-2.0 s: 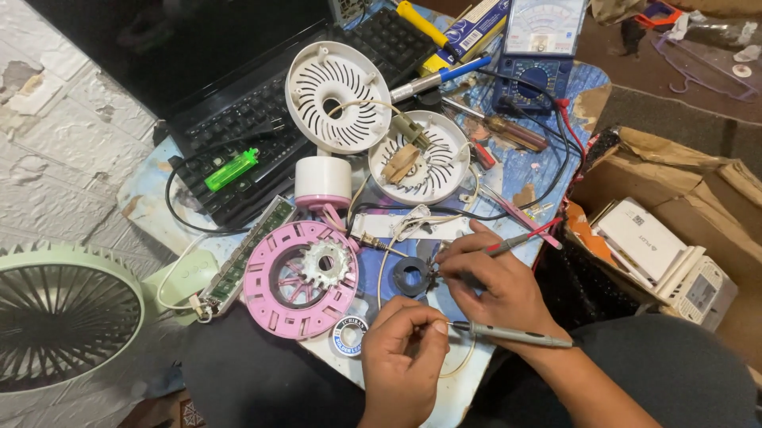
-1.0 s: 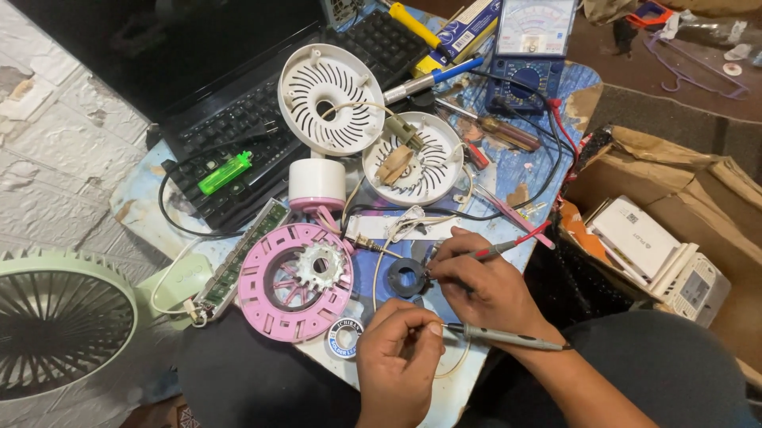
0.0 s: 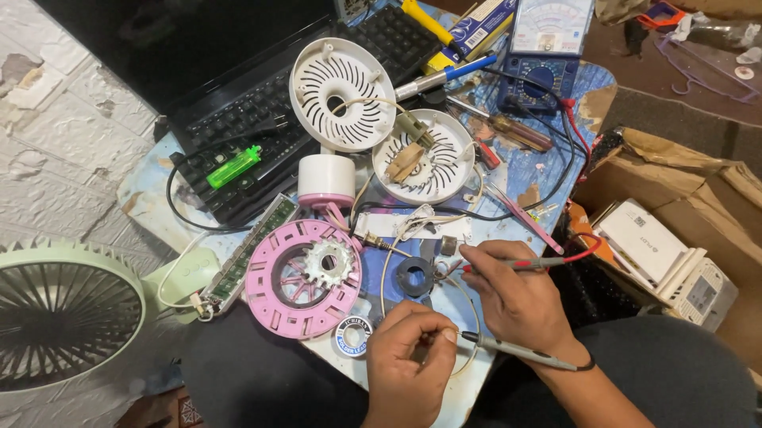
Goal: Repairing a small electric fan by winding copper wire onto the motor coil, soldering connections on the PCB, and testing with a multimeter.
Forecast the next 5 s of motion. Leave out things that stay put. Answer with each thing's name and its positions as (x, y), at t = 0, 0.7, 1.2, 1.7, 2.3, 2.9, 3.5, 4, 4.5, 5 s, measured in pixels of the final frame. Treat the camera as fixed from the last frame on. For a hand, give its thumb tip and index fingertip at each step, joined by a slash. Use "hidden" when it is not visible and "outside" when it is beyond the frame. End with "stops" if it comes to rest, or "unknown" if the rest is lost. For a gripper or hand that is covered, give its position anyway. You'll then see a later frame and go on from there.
left hand: (449, 331)/(457, 336) (450, 332)/(458, 337) (451, 332)/(458, 335) (449, 333)/(457, 336) (450, 332)/(458, 337) (452, 334)/(462, 339) (461, 341)/(465, 339) (459, 335)/(466, 337) stops
right hand: (472, 273)/(463, 246) (450, 277)/(448, 255) (446, 277)/(441, 257) (446, 276)/(438, 258) (448, 276)/(441, 256) (475, 277)/(472, 238) (472, 273)/(463, 257) (468, 276)/(458, 263) stops

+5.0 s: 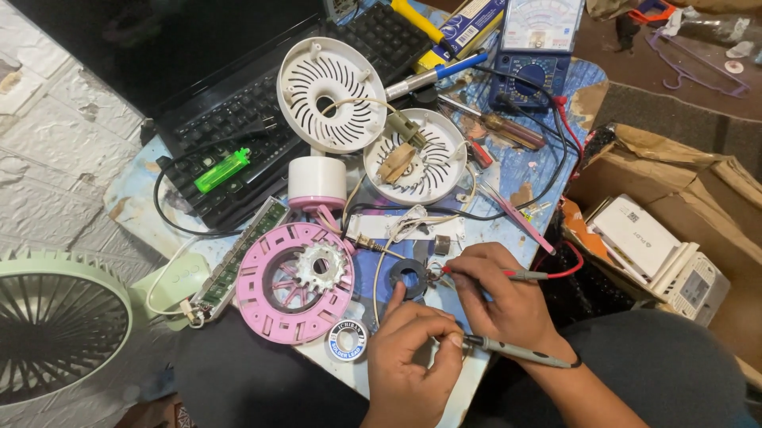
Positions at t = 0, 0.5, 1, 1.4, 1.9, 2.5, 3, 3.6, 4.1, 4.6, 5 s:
black bobbin with copper winding: (407, 278) (407, 278) (407, 278) (407, 278) (407, 274) (414, 275) (421, 279) (443, 291) (449, 318) (443, 336) (431, 327)
red-tipped grey multimeter probe: (504, 273) (511, 276) (507, 276) (486, 267) (472, 263) (473, 269) (483, 262) (536, 289) (552, 309) (551, 313) (541, 295)
black-tipped grey multimeter probe: (516, 352) (517, 357) (516, 357) (511, 358) (505, 357) (512, 358) (519, 359) (534, 384) (547, 406) (540, 405) (531, 387)
left hand: (453, 337)/(459, 338) (454, 344)/(460, 345) (451, 340)/(459, 344) (443, 353)/(455, 352) (435, 353)/(445, 348) (442, 343)/(449, 342) (444, 338)/(454, 341) (459, 363)/(470, 364) (476, 373)/(491, 379) (469, 372)/(481, 376) (454, 358)/(466, 357)
right hand: (459, 276)/(450, 265) (470, 282)/(468, 253) (457, 280)/(452, 265) (430, 296)/(434, 242) (413, 297)/(419, 240) (428, 296)/(423, 245) (435, 284)/(441, 232) (462, 303)/(514, 257) (476, 327)/(545, 278) (469, 342)/(551, 278) (490, 315)/(516, 258)

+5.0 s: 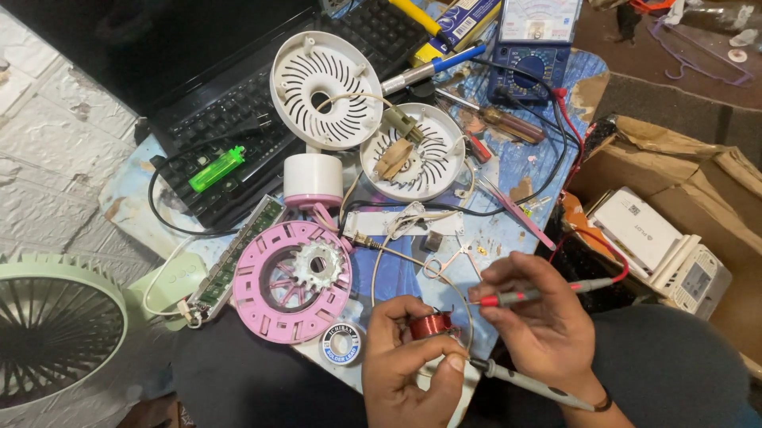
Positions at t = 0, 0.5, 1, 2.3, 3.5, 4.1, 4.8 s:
red-tipped grey multimeter probe: (542, 292) (517, 301) (508, 286) hidden hidden hidden hidden
right hand: (490, 313)/(517, 255) (486, 327)/(504, 306) (484, 308)/(491, 271) (482, 307)/(466, 288) (480, 323)/(460, 306) (479, 325)/(457, 313) (478, 327)/(457, 314)

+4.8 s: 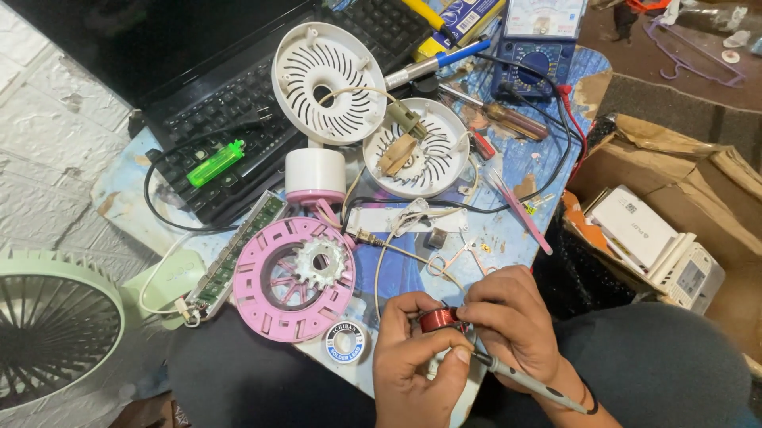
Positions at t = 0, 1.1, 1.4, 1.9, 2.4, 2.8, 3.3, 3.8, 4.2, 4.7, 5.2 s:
red-tipped grey multimeter probe: hidden hidden hidden hidden hidden hidden hidden hidden hidden (504, 338) (547, 251)
right hand: (482, 325)/(460, 312) (487, 320)/(467, 305) (484, 320)/(465, 306) (480, 322)/(461, 309) (479, 327)/(460, 310) (482, 330)/(459, 310) (481, 328)/(459, 309) (482, 329)/(459, 309) (491, 320)/(488, 316) (487, 324)/(483, 302) (506, 380)/(477, 340)

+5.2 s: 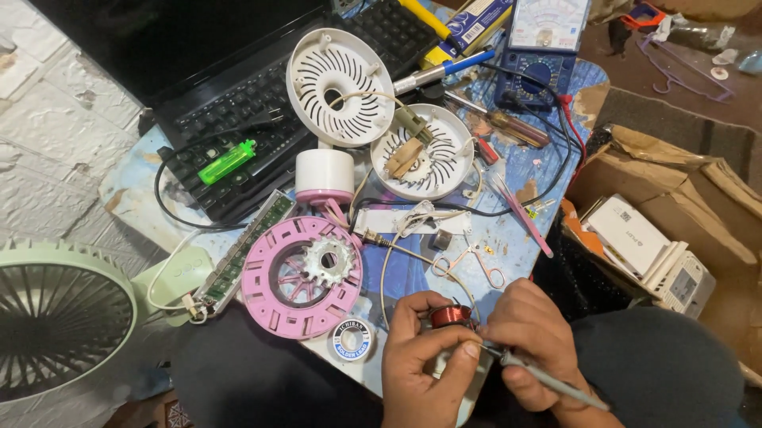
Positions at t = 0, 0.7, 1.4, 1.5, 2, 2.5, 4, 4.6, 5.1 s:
black bobbin with copper winding: (451, 316) (449, 306) (446, 295) (447, 287) (453, 254) (463, 270) (484, 292) (474, 303) (482, 318)
red-tipped grey multimeter probe: (550, 253) (593, 166) (517, 148) (516, 144) (542, 161) stops
black-tipped grey multimeter probe: (548, 378) (643, 157) (583, 165) (574, 166) (528, 172) stops
left hand: (471, 344)/(481, 342) (468, 334)/(476, 324) (463, 323)/(471, 310) (464, 315)/(473, 302) (457, 280)/(464, 260) (462, 310)/(482, 301) (432, 309)/(437, 297) (483, 329)/(459, 277) (461, 336)/(463, 284)
right hand: (513, 373)/(483, 336) (568, 178)/(561, 170) (487, 152)/(505, 109) (489, 151)/(507, 113) (510, 193)/(499, 194) (481, 281)/(499, 221) (519, 303)/(528, 239) (495, 316)/(510, 253) (506, 314)/(503, 245)

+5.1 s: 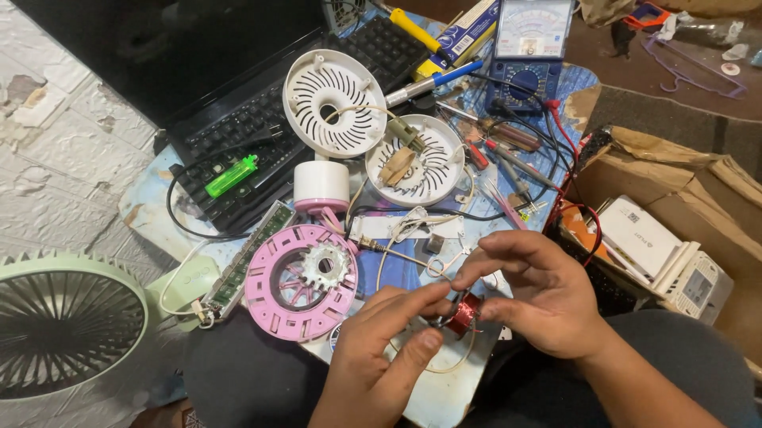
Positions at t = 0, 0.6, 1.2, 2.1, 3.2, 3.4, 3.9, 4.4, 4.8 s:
black bobbin with copper winding: (463, 314) (421, 282) (431, 281) (442, 281) (421, 291) (417, 289) (409, 280) (398, 268) (398, 268)
left hand: (438, 330)/(446, 282) (420, 313)/(398, 265) (431, 313)/(407, 265) (441, 309)/(438, 273) (412, 318)/(419, 267) (409, 311)/(413, 265) (394, 283)/(415, 267) (504, 341)/(500, 295) (501, 321)/(503, 317)
right hand: (488, 311)/(484, 244) (462, 297)/(434, 252) (442, 306)/(443, 312) (487, 360)/(473, 355) (476, 309)/(474, 310) (471, 311)/(471, 311) (467, 320)/(466, 315) (481, 312)/(473, 305) (487, 328)/(473, 320)

